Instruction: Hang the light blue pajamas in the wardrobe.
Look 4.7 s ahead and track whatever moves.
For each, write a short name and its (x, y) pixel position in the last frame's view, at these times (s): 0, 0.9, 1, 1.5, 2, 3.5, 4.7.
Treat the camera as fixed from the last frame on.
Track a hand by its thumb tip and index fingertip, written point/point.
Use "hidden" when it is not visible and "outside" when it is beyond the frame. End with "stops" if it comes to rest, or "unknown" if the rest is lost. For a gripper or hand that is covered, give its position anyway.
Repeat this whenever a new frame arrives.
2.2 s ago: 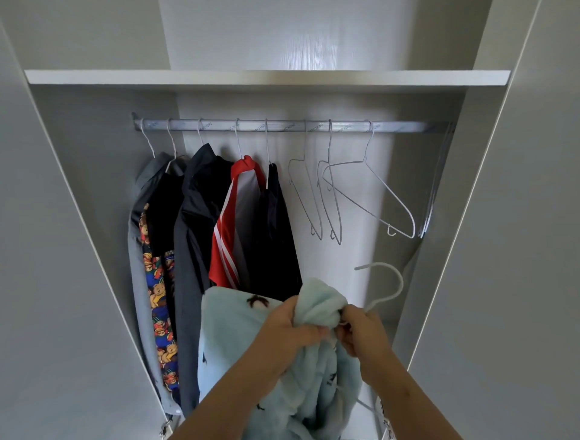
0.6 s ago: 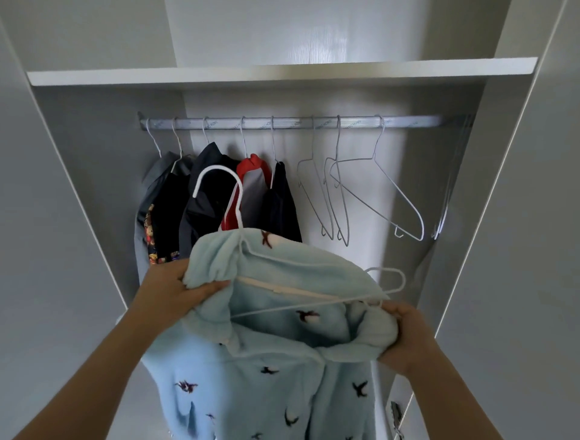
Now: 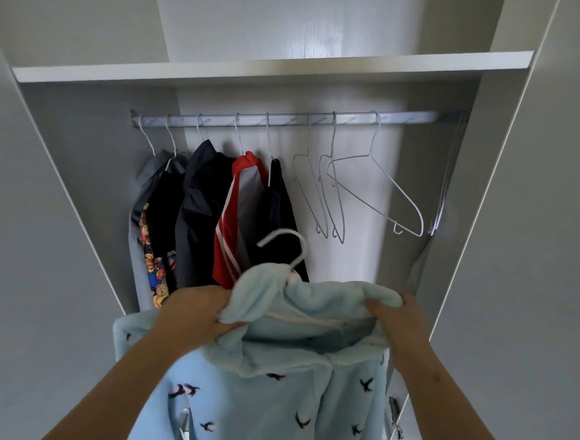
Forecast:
light blue fleece pajama top: (272, 377) (283, 374) (289, 379) (305, 389) (304, 392) (292, 380) (362, 342)
white wire hanger: (276, 313) (295, 301) (301, 311) (312, 305) (322, 316) (310, 291) (363, 266)
left hand: (255, 324)/(229, 317) (270, 294)/(258, 286) (282, 296)/(270, 291) (301, 306)/(282, 296) (246, 285)/(245, 295) (244, 269)/(252, 272) (319, 257)/(327, 260)
right hand: (366, 296)/(371, 290) (358, 283)/(347, 301) (353, 283)/(344, 317) (338, 267)/(333, 301) (365, 280)/(356, 307) (355, 268)/(349, 271) (372, 293)/(369, 315)

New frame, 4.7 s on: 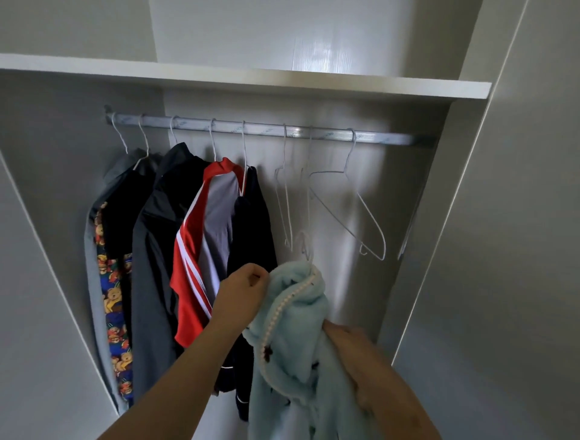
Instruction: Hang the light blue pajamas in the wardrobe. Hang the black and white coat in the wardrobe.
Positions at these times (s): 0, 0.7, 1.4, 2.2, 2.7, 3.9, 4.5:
light blue fleece pajama top: (299, 367) (265, 258) (257, 216) (263, 244) (258, 259) (265, 320) hidden
white wire hanger: (308, 286) (260, 204) (262, 154) (267, 172) (268, 176) hidden hidden
left hand: (266, 273)/(272, 277) (234, 199)/(236, 190) (225, 179)/(231, 173) (239, 200)/(241, 188) (235, 206)/(239, 191) outside unknown
right hand: (313, 315)/(309, 339) (262, 219)/(258, 229) (262, 163)/(260, 172) (267, 198)/(273, 197) (256, 211)/(265, 201) outside unknown

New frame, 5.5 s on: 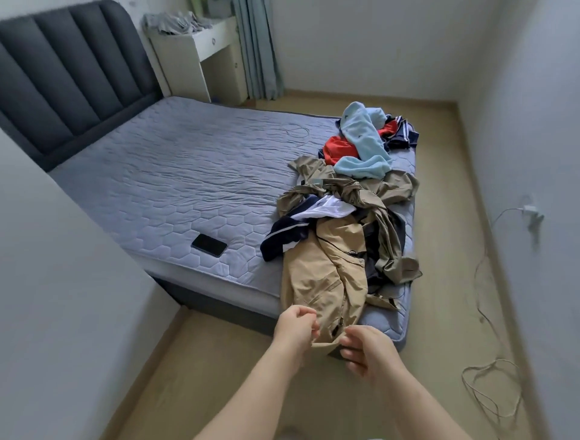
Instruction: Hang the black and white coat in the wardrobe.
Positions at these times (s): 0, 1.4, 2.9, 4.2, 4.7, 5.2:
black and white zip coat: (306, 220) (306, 220) (340, 220) (357, 235) (353, 214) (349, 210)
left hand: (310, 318)/(317, 315) (349, 225)/(353, 221) (367, 241)/(368, 238) (353, 228)/(347, 202) (338, 174)/(348, 167) (350, 135)/(369, 128)
right hand: (344, 331)/(343, 332) (374, 212)/(372, 211) (360, 239)/(357, 234) (360, 208)/(348, 213) (353, 143)/(356, 144) (373, 150)/(354, 117)

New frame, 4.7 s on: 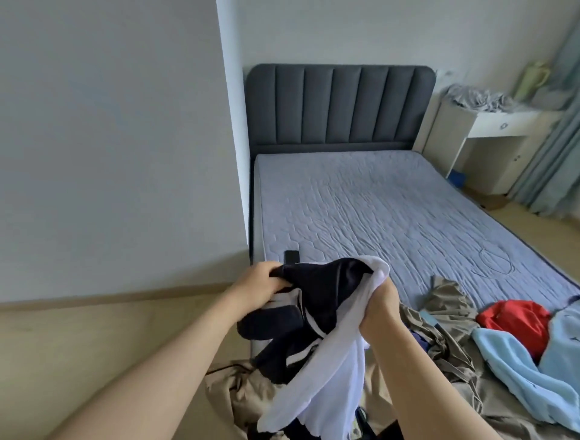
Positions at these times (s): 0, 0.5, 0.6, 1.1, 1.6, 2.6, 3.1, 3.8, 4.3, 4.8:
black and white zip coat: (317, 345) (287, 332) (288, 344) (292, 370) (206, 385) outside outside outside outside outside
left hand: (288, 280)/(294, 283) (284, 249)/(290, 256) (286, 256)/(302, 266) (273, 290)/(285, 286) (154, 371)/(162, 377) outside outside outside unknown
right hand: (360, 278)/(351, 279) (280, 281)/(297, 236) (281, 293)/(290, 259) (294, 309)/(285, 311) (182, 304)/(171, 300) outside outside outside outside unknown

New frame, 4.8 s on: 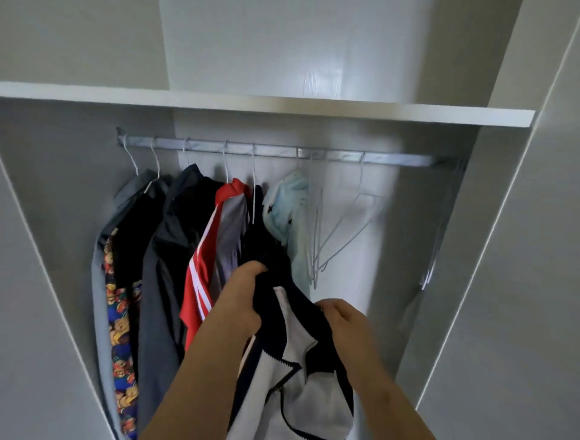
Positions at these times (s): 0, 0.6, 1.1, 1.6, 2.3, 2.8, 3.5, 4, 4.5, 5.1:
black and white zip coat: (290, 363) (302, 304) (289, 294) (279, 296) (277, 299) (277, 340) outside outside outside outside
white wire hanger: (313, 227) (313, 227) (313, 227) (320, 223) (319, 215) (313, 267) (378, 432) outside outside outside
left hand: (274, 267)/(284, 272) (298, 254)/(303, 241) (300, 252)/(308, 235) (267, 242)/(270, 235) (269, 245)/(272, 237) (283, 268)/(286, 260) (374, 415)/(390, 397) outside outside (294, 313)/(299, 319)
right hand: (321, 302)/(310, 304) (313, 249)/(306, 238) (306, 242)/(306, 242) (309, 224)/(305, 228) (306, 229)/(298, 233) (306, 295)/(297, 298) outside outside outside outside

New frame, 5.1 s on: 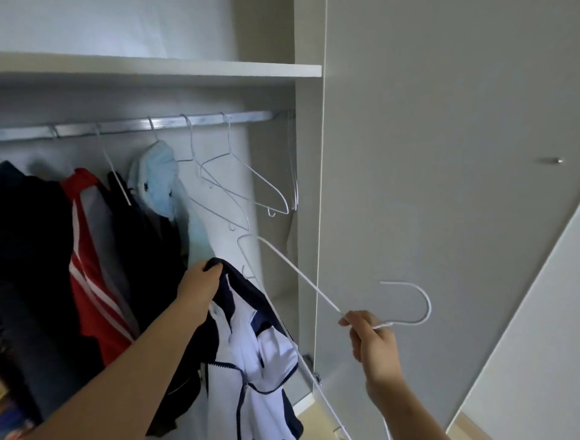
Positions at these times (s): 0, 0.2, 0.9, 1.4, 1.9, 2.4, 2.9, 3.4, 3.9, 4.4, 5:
black and white zip coat: (243, 358) (218, 349) (243, 348) (249, 336) (228, 331) (204, 345) (209, 358) (218, 358) (220, 367) (235, 347) (264, 348)
white wire hanger: (322, 340) (309, 337) (278, 335) (293, 281) (271, 268) (204, 294) (216, 306) (212, 297) (223, 315) (242, 275) (277, 285)
left hand: (217, 262)/(223, 266) (207, 256)/(211, 260) (260, 295)/(258, 291) (261, 257)/(241, 262) (226, 237)/(225, 232) (156, 253)/(163, 244) (174, 267)/(174, 250) (175, 270)/(175, 258) (184, 280)/(185, 279) (209, 276)/(212, 258) (233, 269)/(230, 272)
right hand: (346, 315)/(342, 331) (324, 307)/(339, 335) (286, 297)/(287, 312) (321, 276)/(324, 273) (308, 314)/(303, 311) (306, 313)/(292, 314) (319, 299)/(318, 297) (321, 320)/(308, 323) (339, 294)/(336, 287) (297, 272)/(296, 288) (320, 258)/(330, 295)

